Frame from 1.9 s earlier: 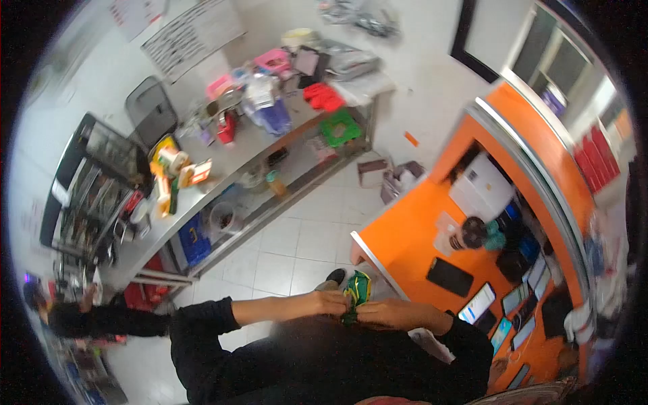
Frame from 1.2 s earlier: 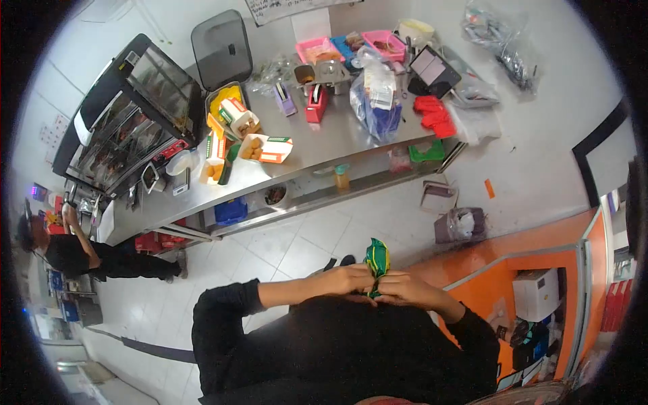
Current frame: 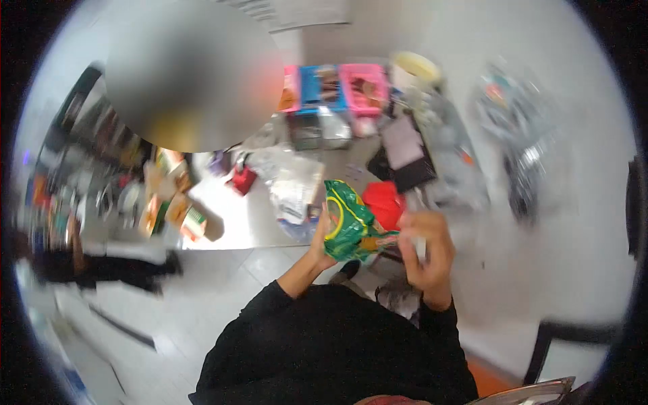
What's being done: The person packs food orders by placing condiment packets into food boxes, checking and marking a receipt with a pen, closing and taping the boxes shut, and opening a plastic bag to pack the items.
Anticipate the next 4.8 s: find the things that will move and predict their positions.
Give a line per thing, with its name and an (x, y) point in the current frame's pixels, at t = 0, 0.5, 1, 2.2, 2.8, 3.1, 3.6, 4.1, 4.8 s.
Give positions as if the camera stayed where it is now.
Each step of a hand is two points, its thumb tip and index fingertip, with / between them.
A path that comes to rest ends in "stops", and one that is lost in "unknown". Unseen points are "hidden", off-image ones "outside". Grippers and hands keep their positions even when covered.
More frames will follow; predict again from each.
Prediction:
green and orange bag of sauce sachets: (347, 221) (191, 269) (154, 301) (110, 234) (115, 211) (112, 213) (118, 234) (121, 231) (140, 248)
small orange and green sauce sachet: hidden hidden hidden hidden (171, 236) (199, 235) (135, 255) (163, 203) (182, 181)
small orange and green sauce sachet: hidden hidden hidden hidden (170, 210) (167, 207) (162, 202) (157, 197) (168, 246)
left hand: (323, 203)/(359, 204) (179, 281)/(195, 261) (150, 306)/(159, 289) (106, 235)/(110, 228) (111, 204)/(121, 200) (107, 205)/(118, 202) (115, 223)/(124, 222) (122, 219)/(131, 219) (140, 231)/(149, 226)
right hand: (394, 238)/(402, 227) (203, 262)/(193, 255) (151, 293)/(145, 289) (145, 213)/(147, 211) (139, 209)/(140, 203) (168, 217)/(172, 214) (118, 227)/(119, 222) (126, 182)/(126, 176) (146, 235)/(146, 231)

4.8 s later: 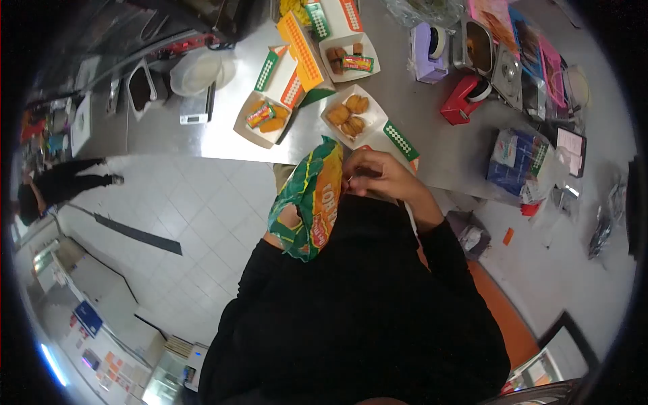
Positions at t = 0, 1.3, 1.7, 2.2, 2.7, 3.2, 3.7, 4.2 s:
green and orange bag of sauce sachets: (307, 200) (195, 168) (188, 156) (188, 165) (195, 173) (218, 161) (268, 136) (417, 77)
paper food box with yellow nuggets: (271, 99) (242, 119) (233, 124) (236, 113) stops
small orange and green sauce sachet: (348, 184) (347, 129) stops
left hand: (301, 163)/(329, 153) (181, 169)/(197, 148) (169, 156)/(185, 137) (169, 169)/(181, 149) (176, 179)/(188, 158) (193, 168)/(211, 150) (234, 154)/(255, 141) (241, 149)/(266, 135)
right hand: (354, 186)/(345, 175) (265, 116)/(254, 110) (252, 117)/(238, 108) (276, 113)/(297, 93) (277, 111)/(300, 93) (244, 125)/(257, 102) (278, 137)/(281, 128) (408, 110)/(413, 90)

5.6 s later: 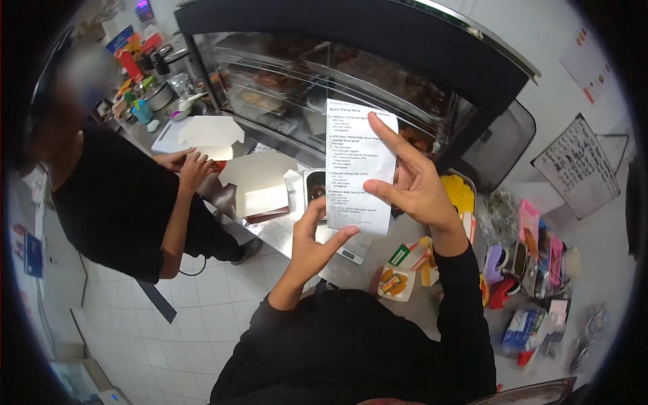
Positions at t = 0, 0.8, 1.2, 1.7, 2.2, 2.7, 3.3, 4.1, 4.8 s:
long white printed receipt: (360, 167) (412, 194) (412, 196) (410, 198) (418, 197) (476, 232) (544, 290) (552, 304) (549, 307)
left hand: (354, 230)/(338, 193) (382, 260)/(384, 250) (386, 272)/(387, 253) unknown
right hand: (368, 189)/(371, 121) (432, 187)/(441, 138) (432, 186)/(443, 139) (437, 187)/(442, 141) (439, 185)/(444, 141) (493, 225)/(503, 186) (554, 280)/(567, 254) (561, 292)/(572, 269) (558, 295)/(569, 272)

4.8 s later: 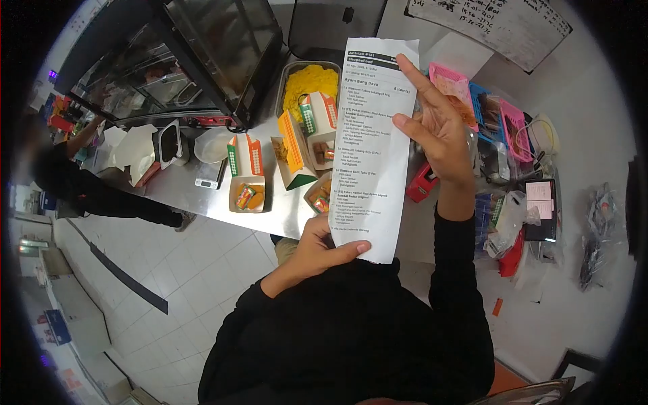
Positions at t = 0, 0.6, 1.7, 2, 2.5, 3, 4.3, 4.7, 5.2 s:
long white printed receipt: (373, 150) (382, 162) (409, 185) (408, 190) (394, 175) (378, 169) (329, 106) (333, 105) (204, 172)
clear packet of orange chili sauce: hidden hidden hidden hidden hidden hidden (452, 101) (455, 71) (336, 92)
left hand: (364, 248)/(370, 227) (365, 259)/(372, 239) (380, 272)/(389, 254) (380, 273)/(388, 258) (377, 265)/(379, 231) (370, 243)/(358, 195) (332, 113)/(294, 84) (337, 112)/(301, 84) (207, 179)/(162, 171)
right hand: (399, 120)/(400, 63) (411, 135)/(415, 74) (440, 178)/(455, 115) (437, 185)/(453, 123) (416, 171)/(428, 103) (396, 184)/(400, 107) (455, 100)/(457, 100) (465, 67)/(460, 63) (341, 74)/(325, 60)

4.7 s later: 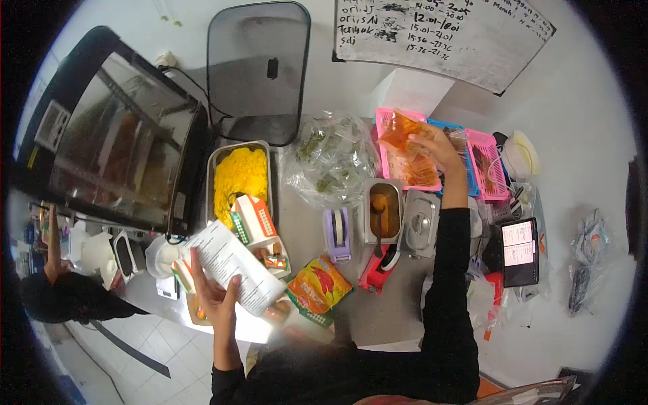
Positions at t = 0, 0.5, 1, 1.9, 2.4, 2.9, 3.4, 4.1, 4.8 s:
long white printed receipt: (233, 267) (147, 344) (112, 380) outside outside outside (261, 397) (245, 347) (282, 346)
clear packet of orange chili sauce: (402, 133) (237, 243) (164, 311) (152, 302) (152, 302) (152, 302) (152, 302) hidden hidden
left hand: (238, 277)/(194, 249) (151, 350)/(118, 343) (112, 383)/(97, 382) outside outside outside (266, 402)/(246, 387) (247, 350)/(232, 345) (283, 349)/(272, 339)
right hand: (412, 135)/(406, 128) (203, 293)/(189, 258) (151, 330)/(155, 320) outside outside (365, 397)/(362, 390) (349, 343)/(341, 328) (346, 346)/(344, 335) (341, 350)/(341, 335)

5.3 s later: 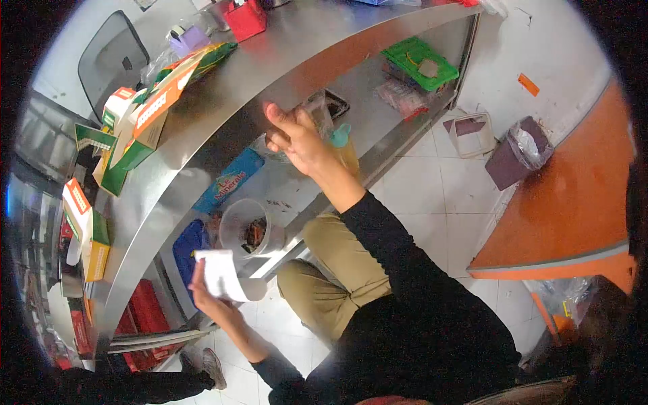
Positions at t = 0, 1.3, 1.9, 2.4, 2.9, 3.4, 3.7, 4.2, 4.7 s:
long white printed receipt: (227, 275) (187, 290) (183, 296) hidden hidden hidden hidden hidden (193, 288)
small dark metal food pan: (333, 106) hidden (361, 111) (394, 97) (393, 91) stops
left hand: (187, 284)/(197, 261) (150, 275)/(124, 287) (142, 284)/(123, 290) unknown
right hand: (274, 107)/(274, 111) (339, 108)/(341, 104) (370, 109)/(369, 107) (409, 108)/(414, 108) (342, 122)/(344, 113) (339, 128)/(343, 120) (348, 127)/(352, 120) (341, 131)/(346, 125) (351, 120)/(356, 116)

